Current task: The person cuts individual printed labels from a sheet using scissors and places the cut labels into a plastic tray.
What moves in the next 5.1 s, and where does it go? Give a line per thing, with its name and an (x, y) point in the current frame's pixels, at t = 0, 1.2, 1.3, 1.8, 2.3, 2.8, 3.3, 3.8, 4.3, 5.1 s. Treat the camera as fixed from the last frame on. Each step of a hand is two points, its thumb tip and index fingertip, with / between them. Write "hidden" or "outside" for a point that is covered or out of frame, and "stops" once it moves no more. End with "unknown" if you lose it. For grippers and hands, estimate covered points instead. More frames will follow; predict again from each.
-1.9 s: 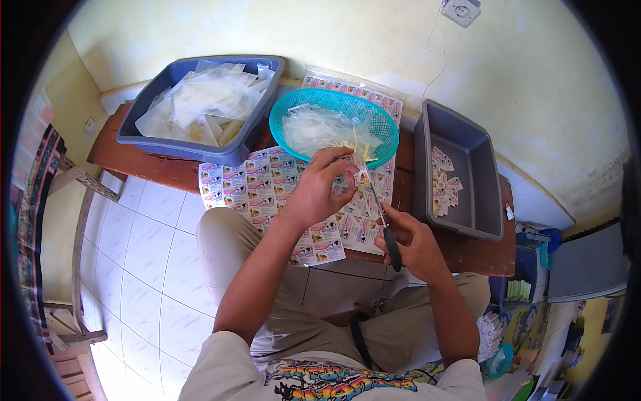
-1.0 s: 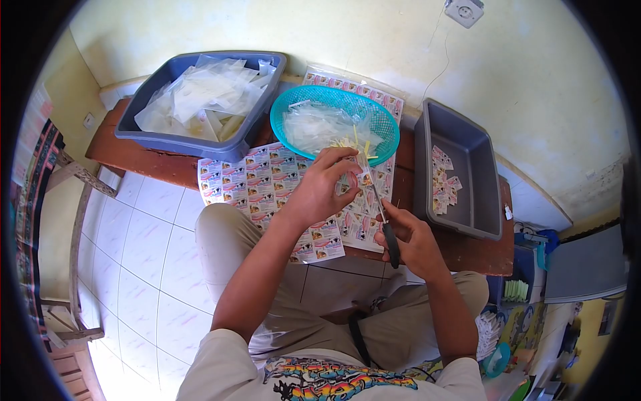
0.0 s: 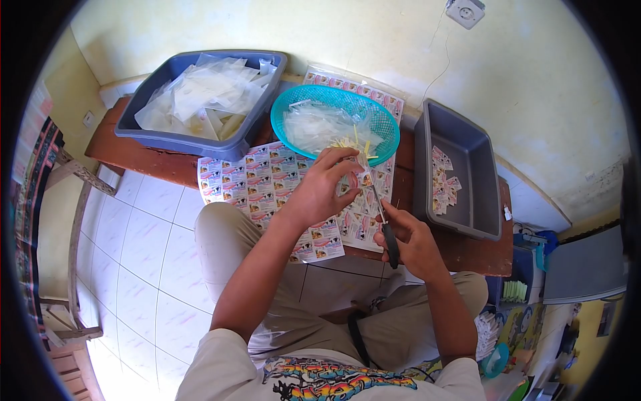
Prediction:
small stack of printed labels: (365, 177) (356, 175) (354, 176) (351, 173) (351, 177) (344, 169) (349, 172) stops
left hand: (355, 190)/(361, 168) (343, 179)/(337, 164) (342, 178)/(336, 163) (343, 171)/(336, 159) (342, 170)/(338, 161) (335, 162)/(328, 153) (340, 165)/(335, 156) stops

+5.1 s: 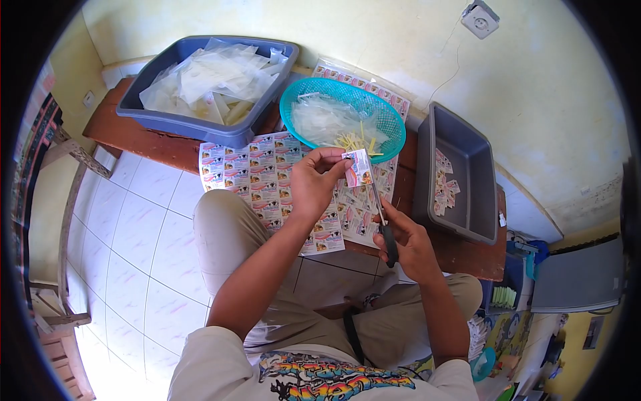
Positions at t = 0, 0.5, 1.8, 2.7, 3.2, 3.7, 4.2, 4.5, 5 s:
right hand: (372, 239)/(379, 199) (373, 240)/(380, 198) (372, 236)/(380, 193) (371, 236)/(381, 194) (372, 237)/(381, 194) (370, 236)/(379, 194) (369, 236)/(379, 194) (371, 234)/(383, 192) (376, 252)/(383, 213)

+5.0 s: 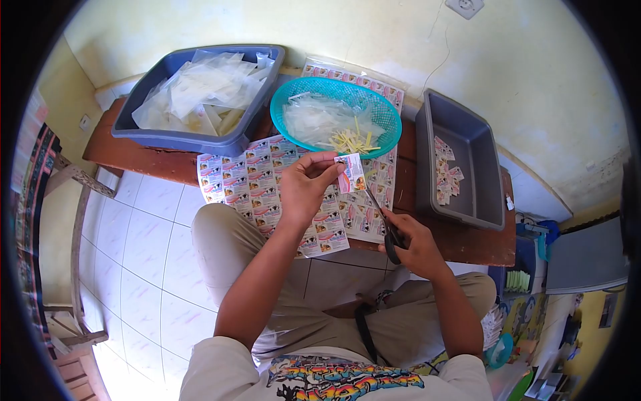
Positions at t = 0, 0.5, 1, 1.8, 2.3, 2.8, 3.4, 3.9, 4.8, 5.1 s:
black-handled scissors: (384, 216) (378, 210) stops
small stack of printed labels: (351, 172) (356, 178) (357, 177) (356, 187) (364, 189) (379, 170) (370, 169) (386, 172) (461, 172) (459, 169)
left hand: (341, 165)/(336, 155) (347, 169)/(343, 155) (348, 168)/(345, 155) (353, 175)/(352, 162) (361, 186)/(364, 170) (371, 188)/(382, 157) (357, 185)/(369, 151) (368, 183)/(380, 151) (451, 180)/(461, 160) (451, 178)/(458, 159)
right hand: (380, 249)/(384, 208) (382, 233)/(378, 200) (379, 225)/(372, 195) (378, 222)/(375, 193) (375, 191)/(374, 180) (388, 172)/(387, 159) (386, 173)/(384, 163) (403, 177)/(400, 158) (467, 183)/(466, 169) (465, 177)/(469, 164)

